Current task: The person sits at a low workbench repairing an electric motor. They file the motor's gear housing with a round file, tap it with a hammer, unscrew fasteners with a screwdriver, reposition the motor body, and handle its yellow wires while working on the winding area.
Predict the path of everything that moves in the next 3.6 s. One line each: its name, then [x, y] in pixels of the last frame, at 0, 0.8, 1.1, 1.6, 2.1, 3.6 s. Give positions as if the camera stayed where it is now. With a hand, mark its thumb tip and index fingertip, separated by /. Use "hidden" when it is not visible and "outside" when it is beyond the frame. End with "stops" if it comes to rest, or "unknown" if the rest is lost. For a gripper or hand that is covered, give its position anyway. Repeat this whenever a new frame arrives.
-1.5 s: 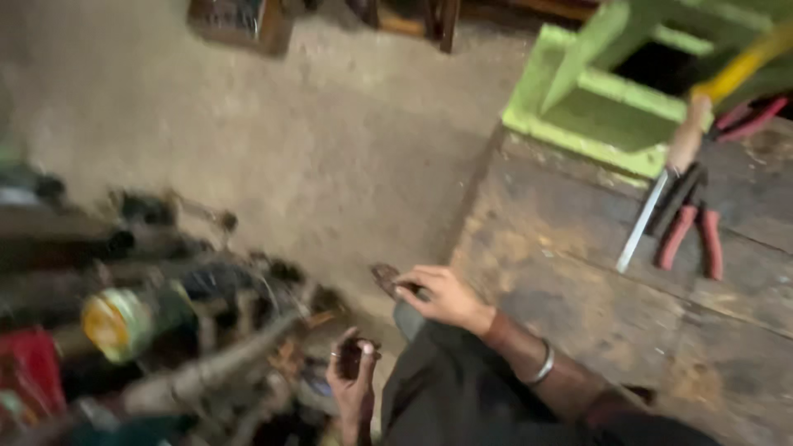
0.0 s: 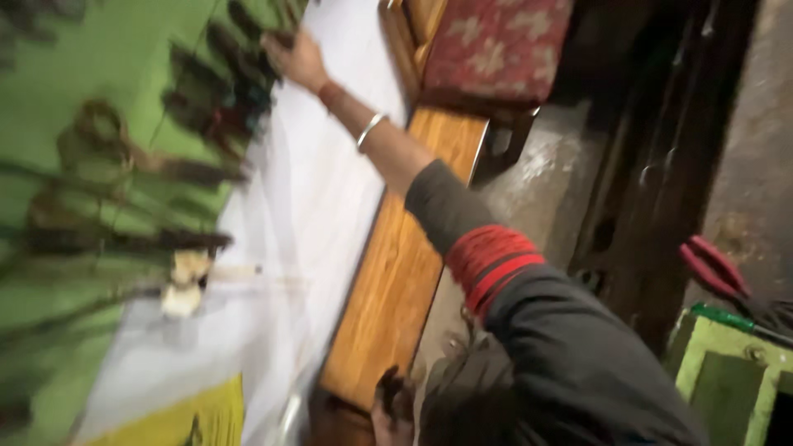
small dark metal ring-shaped part: [392, 389] [403, 317] [538, 437] outside outside outside
slim dark metal hand tool: [285, 38] [451, 284] outside outside outside outside
left hand: [404, 380]/[395, 361] [419, 329]/[422, 315] outside outside outside outside
right hand: [233, 23]/[244, 12] [434, 281]/[451, 278] outside outside outside outside

